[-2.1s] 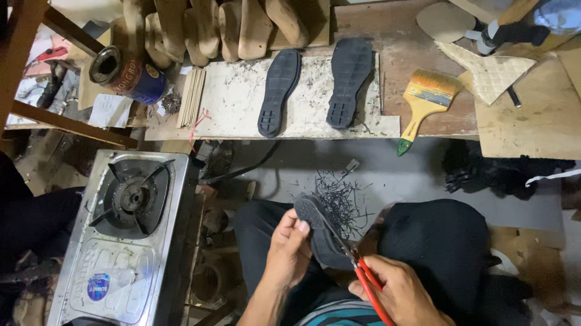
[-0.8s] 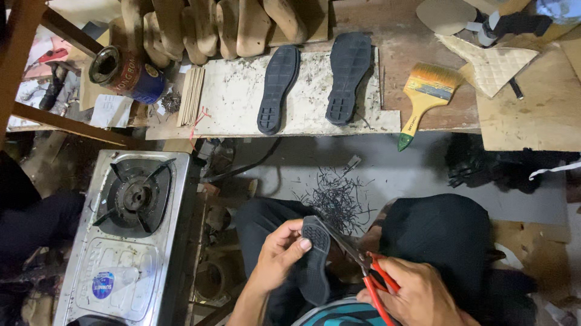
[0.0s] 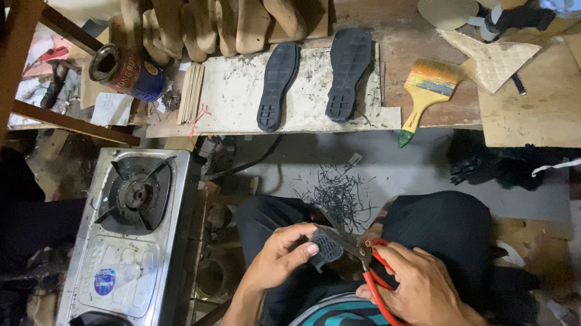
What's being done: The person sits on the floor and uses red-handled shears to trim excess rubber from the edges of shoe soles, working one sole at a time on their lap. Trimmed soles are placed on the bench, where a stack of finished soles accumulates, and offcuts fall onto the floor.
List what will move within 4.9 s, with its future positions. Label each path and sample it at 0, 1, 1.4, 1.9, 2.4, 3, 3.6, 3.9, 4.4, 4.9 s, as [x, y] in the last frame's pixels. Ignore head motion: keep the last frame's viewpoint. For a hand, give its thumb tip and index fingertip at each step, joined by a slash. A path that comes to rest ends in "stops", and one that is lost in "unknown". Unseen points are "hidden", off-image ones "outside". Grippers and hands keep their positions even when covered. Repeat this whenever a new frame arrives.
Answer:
red-handled shears: [365, 255] [378, 261] [343, 249] [329, 253] [336, 238] [351, 245] [381, 255] [387, 288] [391, 269] [407, 267]
black rubber shoe sole: [324, 249] [292, 237] [304, 252] [315, 257] [293, 257] [290, 274] [254, 113] [263, 85] [274, 85] [274, 85]
left hand: [316, 247]/[324, 234] [285, 235]/[291, 205] [254, 218]/[291, 203] [268, 234]/[303, 229] [255, 218]/[282, 209] [270, 233]/[295, 261] [222, 149]/[186, 130] [243, 119]/[213, 111] [260, 110]/[230, 91] [355, 101]/[326, 87]
right hand: [361, 294]/[369, 248] [374, 292]/[387, 274] [340, 272]/[353, 240] [323, 278]/[341, 253] [337, 265]/[346, 235] [359, 271]/[363, 234] [375, 283]/[379, 259] [363, 301]/[367, 265] [375, 292]/[376, 277] [392, 281]/[408, 255]

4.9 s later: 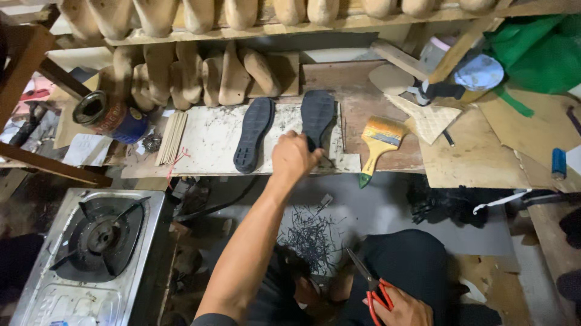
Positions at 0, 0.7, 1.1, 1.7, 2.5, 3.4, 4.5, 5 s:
red-handled shears: [373, 285] [363, 278] [349, 282] [349, 288] [342, 285] [341, 283] [330, 272] [331, 274]
black rubber shoe sole: [316, 120] [297, 232] [285, 232] [283, 236] [292, 250] [299, 255] [299, 263] [296, 265]
left hand: [324, 149]/[302, 138] [304, 243]/[303, 224] [305, 251]/[299, 229] [305, 256]/[301, 233] [308, 259]/[303, 239] [309, 261]/[307, 242] [301, 260]/[297, 248] [298, 264]/[296, 245]
right hand: [362, 299]/[373, 274] [357, 297]/[361, 289] [347, 308]/[353, 279] [348, 305]/[352, 290] [337, 305]/[344, 284] [339, 301]/[341, 283] [319, 291]/[331, 274] [326, 294]/[335, 280]

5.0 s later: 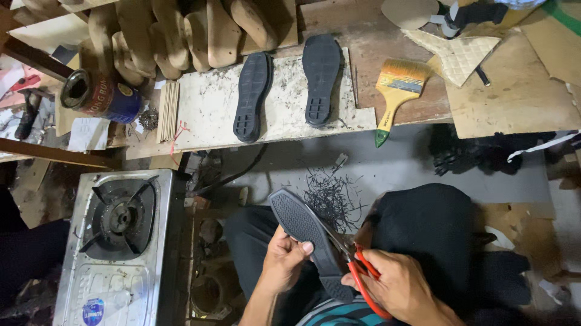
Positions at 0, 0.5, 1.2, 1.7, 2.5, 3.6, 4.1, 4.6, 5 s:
red-handled shears: [350, 255] [348, 253] [351, 256] [359, 253] [354, 257] [353, 263] [358, 249] [389, 218] [362, 253]
black rubber shoe sole: [310, 239] [311, 248] [315, 242] [322, 239] [290, 237] [298, 252] [319, 266] [353, 240] [275, 219]
left hand: [310, 245]/[306, 222] [311, 254]/[310, 232] [301, 234]/[304, 220] [305, 231]/[306, 218] [278, 234]/[285, 222] [291, 247]/[298, 234] [313, 264]/[321, 250] [323, 277]/[349, 276] [292, 235]/[285, 215]
right hand: [346, 280]/[356, 261] [342, 282]/[354, 260] [349, 287]/[353, 264] [353, 286]/[359, 259] [353, 284]/[353, 267] [354, 293]/[357, 268] [353, 282]/[358, 263] [367, 251]/[369, 238] [357, 283]/[364, 258]

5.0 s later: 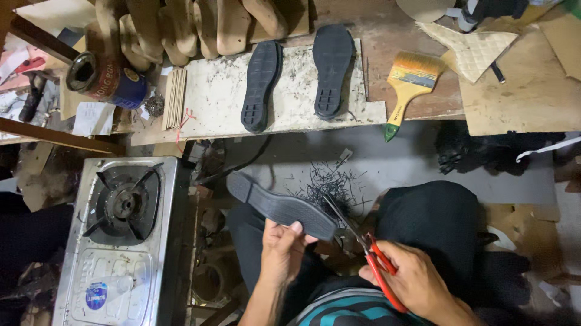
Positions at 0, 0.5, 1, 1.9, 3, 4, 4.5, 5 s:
red-handled shears: [367, 245] [357, 254] [359, 263] [353, 262] [360, 262] [354, 267] stops
black rubber shoe sole: [282, 207] [282, 214] [280, 218] [287, 221] [290, 222] [300, 240] [312, 247] [306, 234]
left hand: [298, 224]/[292, 204] [291, 228]/[285, 206] [285, 232]/[280, 214] [295, 239]/[294, 221] [297, 251]/[293, 219] [298, 239]/[293, 217] [312, 246]/[310, 222] [308, 236]/[306, 202]
right hand: [361, 273]/[369, 250] [348, 281]/[357, 242] [358, 292]/[364, 276] [347, 291]/[353, 262] [362, 283]/[365, 268] [356, 294]/[361, 283] [349, 291]/[352, 277] [352, 286]/[348, 268]

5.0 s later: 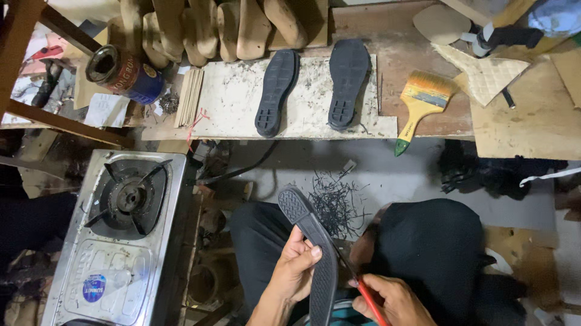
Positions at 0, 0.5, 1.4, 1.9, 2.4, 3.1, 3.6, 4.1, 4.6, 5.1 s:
red-handled shears: [360, 283] [355, 264] [353, 255] [351, 262] [367, 278] [360, 276] [375, 286] [386, 269] [389, 272] [381, 269]
black rubber shoe sole: [317, 249] [328, 255] [322, 241] [323, 252] [307, 252] [313, 257] [305, 266] [305, 257] [260, 73] [258, 85]
left hand: [319, 252]/[318, 218] [332, 264]/[334, 233] [302, 232]/[310, 221] [307, 242]/[314, 228] [295, 256]/[303, 242] [307, 265]/[309, 221] [301, 277]/[308, 222] [294, 263]/[309, 223] [227, 135]/[230, 116] [254, 125]/[247, 113]
right hand: [356, 302]/[353, 284] [356, 281]/[357, 271] [344, 284]/[357, 249] [347, 292]/[355, 254] [372, 308]/[373, 280] [356, 309]/[364, 272] [378, 318]/[386, 297] [384, 294]/[393, 274] [381, 289]/[395, 270] [368, 285]/[381, 252]

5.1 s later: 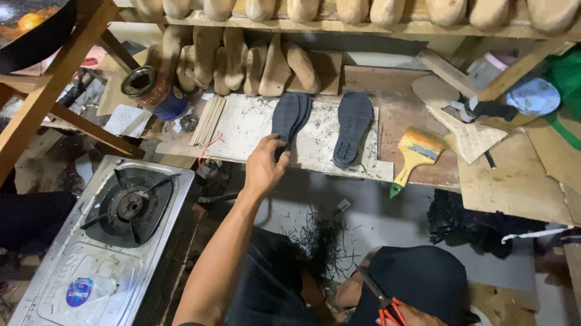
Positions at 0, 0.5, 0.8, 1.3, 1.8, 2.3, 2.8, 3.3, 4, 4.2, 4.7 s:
red-handled shears: [383, 302] [375, 300] [379, 299] [393, 303] [373, 301] [356, 301] [351, 299] [348, 299] [343, 290] stops
black rubber shoe sole: [352, 128] [352, 128] [352, 128] [356, 124] [356, 197] [278, 222] [300, 246] [306, 264] [311, 274] stops
left hand: [288, 153]/[282, 142] [282, 150]/[279, 139] [325, 148]/[317, 133] [369, 161]/[355, 146] [335, 244]/[343, 215] [288, 246]/[287, 231] [308, 264]/[309, 245] [295, 246]/[293, 226] [308, 266]/[308, 251] [307, 266]/[308, 251] [308, 271]/[310, 254]
right hand: [371, 316]/[384, 286] [363, 308]/[378, 284] [366, 308]/[381, 286] [382, 309]/[394, 292] [353, 299]/[359, 280] outside/[355, 303] outside/[352, 307] [346, 322]/[356, 313] [335, 314]/[346, 285] [336, 315]/[349, 296] [339, 312]/[346, 299]

